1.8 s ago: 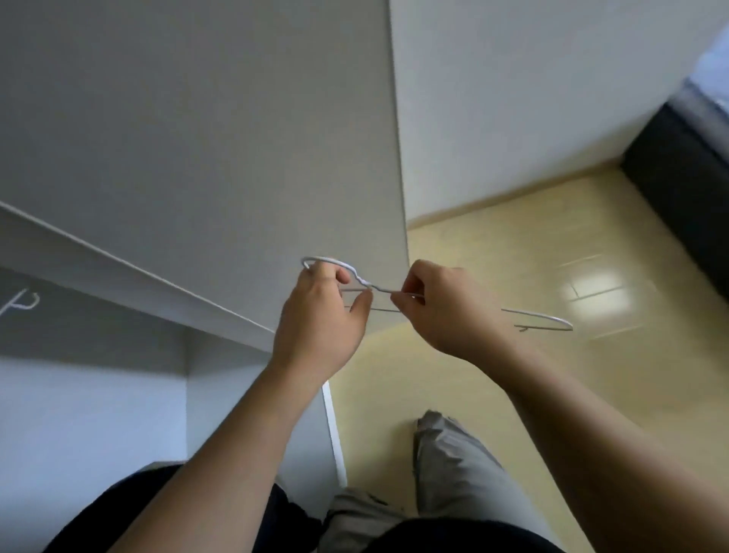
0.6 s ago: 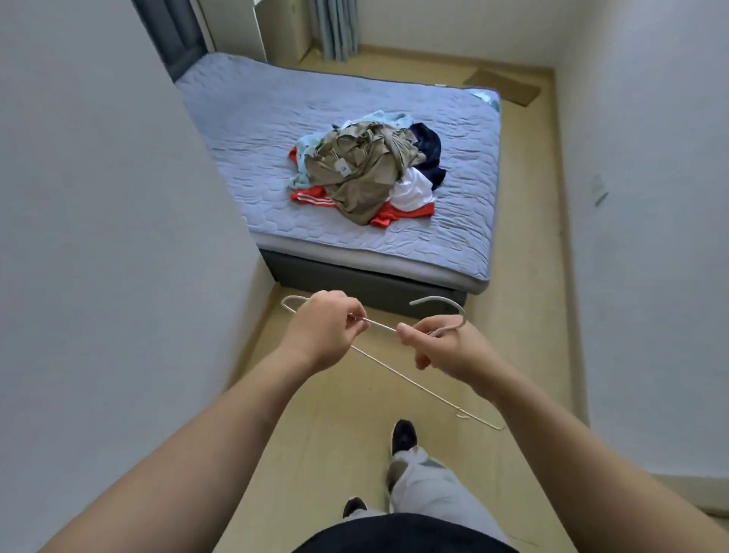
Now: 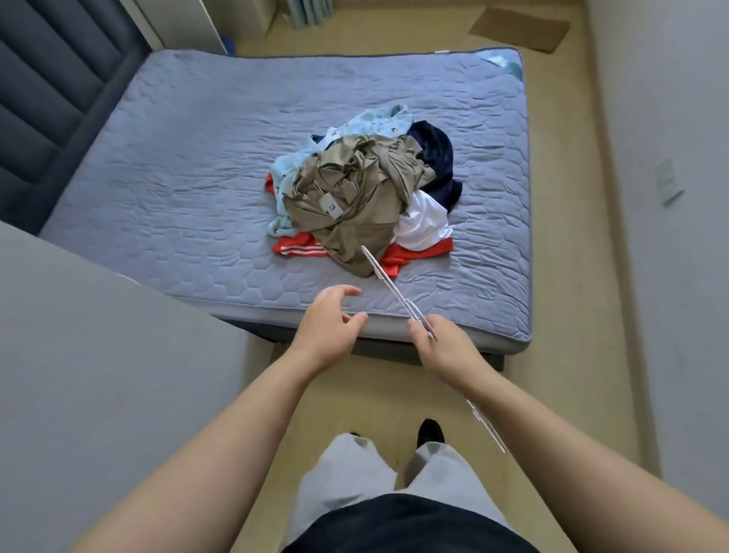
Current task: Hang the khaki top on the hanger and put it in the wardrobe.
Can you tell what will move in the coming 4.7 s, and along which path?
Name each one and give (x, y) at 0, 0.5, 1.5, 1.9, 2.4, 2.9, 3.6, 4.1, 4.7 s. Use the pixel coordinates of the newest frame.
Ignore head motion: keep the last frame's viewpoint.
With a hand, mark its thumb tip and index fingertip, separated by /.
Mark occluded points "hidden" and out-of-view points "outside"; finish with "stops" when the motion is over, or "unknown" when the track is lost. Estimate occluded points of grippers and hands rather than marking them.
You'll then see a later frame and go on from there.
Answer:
white wire hanger: (431, 334) (371, 235) (387, 215) (406, 175) (423, 206) (438, 215) (421, 168) (433, 177) (429, 178)
khaki zip-up coat: (355, 196) (355, 196) (354, 173) (373, 164) (389, 188) (393, 200) (391, 202) (398, 210) (360, 206)
left hand: (363, 315)/(360, 293) (328, 243)/(327, 242) (350, 216)/(350, 210) (356, 173)/(360, 165) (390, 184)/(392, 198) (398, 181)/(410, 193) (398, 202)/(422, 207) (359, 216)/(357, 206) (307, 175)/(308, 165)
right hand: (409, 320)/(424, 344) (369, 227)/(371, 245) (382, 208)/(385, 224) (392, 170)/(401, 183) (388, 181)/(395, 197) (414, 208)/(415, 213) (411, 182)/(415, 177) (423, 189)/(428, 180) (394, 161)/(418, 184)

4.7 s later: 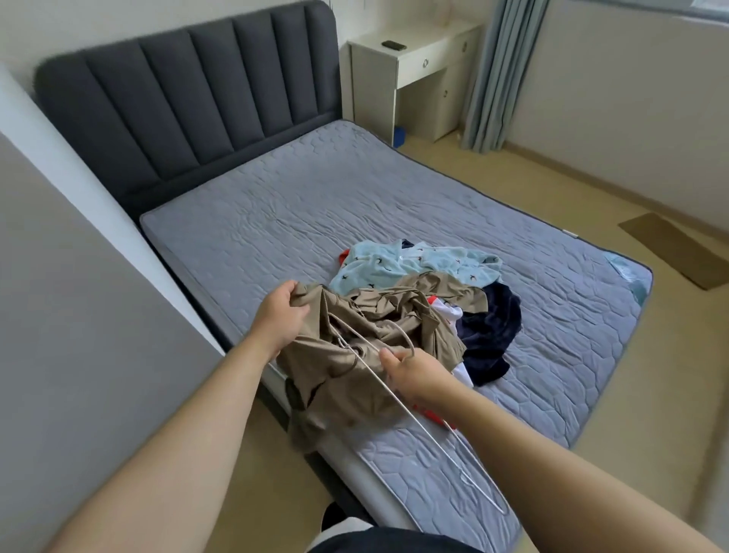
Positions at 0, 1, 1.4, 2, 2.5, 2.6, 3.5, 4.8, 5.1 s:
white wire hanger: (404, 385) (318, 325) (304, 311) (345, 318) (308, 335) (299, 333) (250, 275) (225, 272) (206, 266)
khaki zip-up coat: (359, 348) (289, 354) (290, 333) (315, 344) (276, 373) (270, 374) (285, 321) (271, 336) (268, 335)
left hand: (306, 306)/(310, 300) (262, 289)/(251, 279) (299, 296)/(273, 228) (338, 283)/(312, 284) (320, 280)/(282, 295) (308, 277)/(279, 293) (259, 234)/(228, 250) (213, 222)/(194, 249) (202, 221)/(169, 246)
right hand: (381, 348)/(391, 382) (313, 304)/(311, 302) (308, 291)/(307, 289) (359, 295)/(349, 287) (354, 333)/(348, 333) (353, 345)/(351, 338) (372, 345)/(384, 344) (368, 341)/(393, 341) (399, 338)/(404, 331)

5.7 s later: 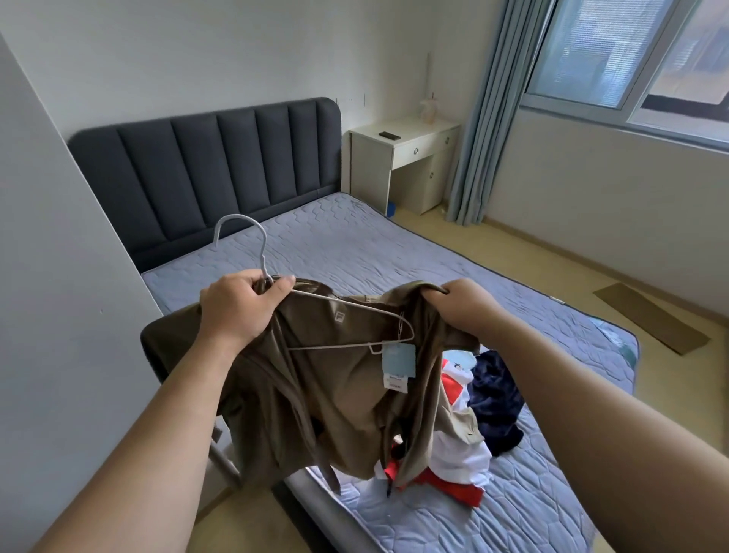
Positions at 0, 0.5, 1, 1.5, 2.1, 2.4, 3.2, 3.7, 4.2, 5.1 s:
white wire hanger: (285, 314) (311, 317) (324, 296) (330, 295) (230, 429) outside hidden hidden hidden hidden
khaki zip-up coat: (325, 382) (324, 374) (341, 378) (352, 364) (282, 525) outside hidden hidden hidden hidden
left hand: (293, 275)/(258, 306) (331, 280)/(295, 308) (334, 264)/(313, 296) (335, 272)/(315, 302) (200, 393)/(187, 448) unknown
right hand: (425, 287)/(441, 314) (383, 256)/(388, 273) (363, 330)/(350, 311) (377, 327)/(361, 315) (325, 418)/(279, 413) outside unknown

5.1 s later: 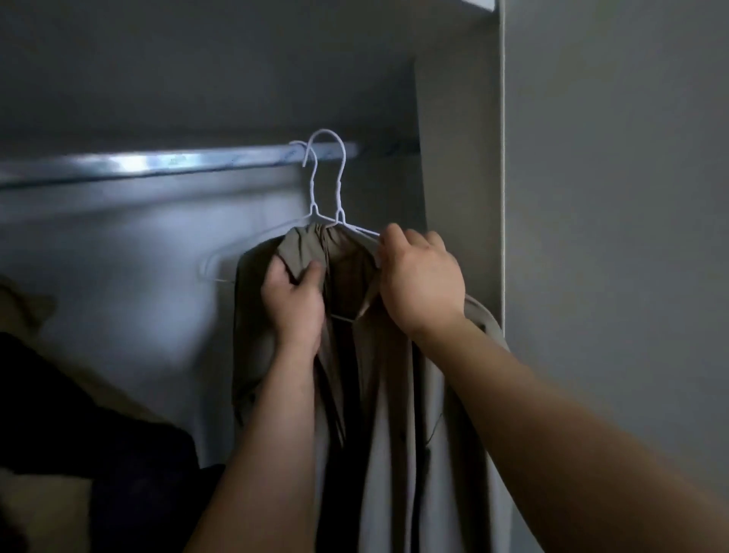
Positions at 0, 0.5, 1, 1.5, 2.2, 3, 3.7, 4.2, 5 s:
white wire hanger: (344, 251) (290, 231) (279, 236) (279, 253) (279, 253) (279, 253) (279, 253) hidden hidden
khaki zip-up coat: (364, 388) (316, 375) (301, 373) (278, 412) (275, 378) (299, 392) (306, 373) (331, 383) (357, 435)
left hand: (320, 267)/(306, 244) (254, 264)/(255, 245) (251, 271)/(256, 255) (270, 352)/(258, 328) (288, 427)/(271, 419) (255, 347)/(254, 349) (288, 410)/(274, 423) (284, 551)/outside outside
right hand: (395, 257)/(391, 246) (329, 230)/(323, 221) (305, 229)/(308, 225) (309, 304)/(325, 291) (333, 343)/(353, 338) (263, 280)/(270, 255) (324, 485)/(321, 477) outside outside

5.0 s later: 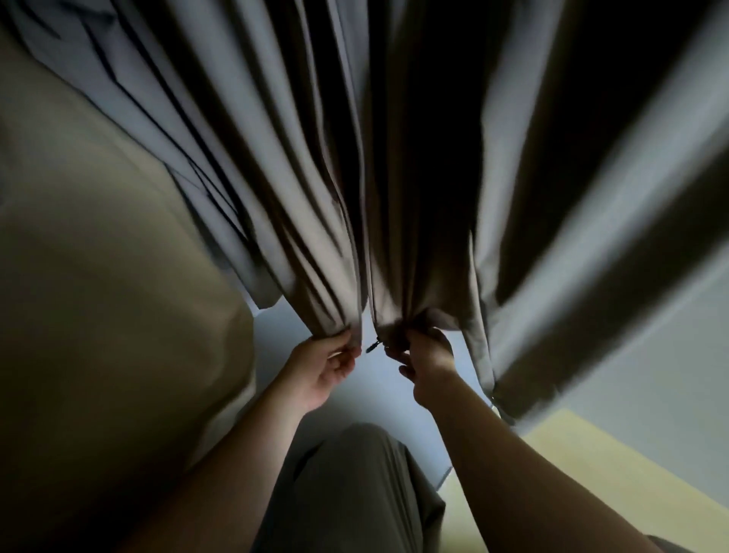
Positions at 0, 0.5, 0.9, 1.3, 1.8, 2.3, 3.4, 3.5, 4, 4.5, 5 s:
khaki zip-up coat: (376, 160) (394, 201) (386, 193) (373, 185) (362, 184) (356, 182) (357, 189) (356, 193) (356, 210) stops
left hand: (351, 336)/(356, 336) (391, 362)/(388, 369) (407, 355)/(393, 353) (407, 348)/(396, 358) (397, 327)/(385, 349) (398, 325)/(388, 337) (375, 356)/(375, 343) (368, 351)/(365, 350) (364, 339)/(367, 346) stops
right hand: (406, 331)/(399, 329) (401, 387)/(394, 383) (406, 384)/(401, 389) (402, 376)/(402, 392) (412, 374)/(417, 388) (412, 371)/(424, 388) (397, 365)/(397, 368) (398, 358)/(396, 359) (392, 360)/(399, 369) (390, 368)/(389, 369) (388, 370)/(386, 371)

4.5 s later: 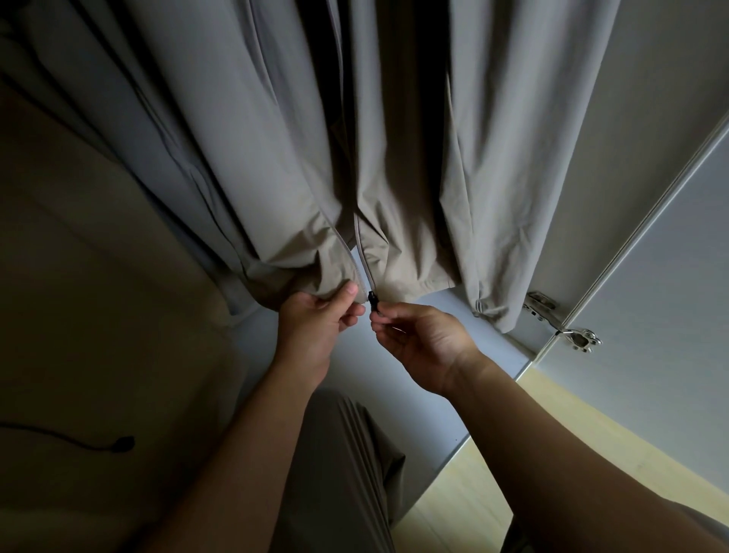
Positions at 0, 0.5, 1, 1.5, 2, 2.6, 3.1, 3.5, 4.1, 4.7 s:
khaki zip-up coat: (347, 148) (346, 150) (346, 153) (354, 160) (351, 170) (355, 172) (359, 178) (359, 147) (329, 73) outside
left hand: (350, 287)/(353, 292) (351, 290)/(355, 291) (357, 299)/(351, 294) (358, 311)/(350, 301) (365, 316)/(359, 315) (367, 303)/(351, 319) (385, 315)/(372, 314) (362, 294)/(327, 314) (370, 231)/(337, 257) (347, 123)/(305, 168)
right hand: (376, 313)/(375, 314) (373, 314)/(372, 316) (370, 317)/(369, 320) (369, 323)/(370, 322) (373, 323)/(373, 325) (387, 287)/(387, 303) (388, 285)/(396, 302) (397, 242)/(409, 259) (364, 172)/(366, 190) outside

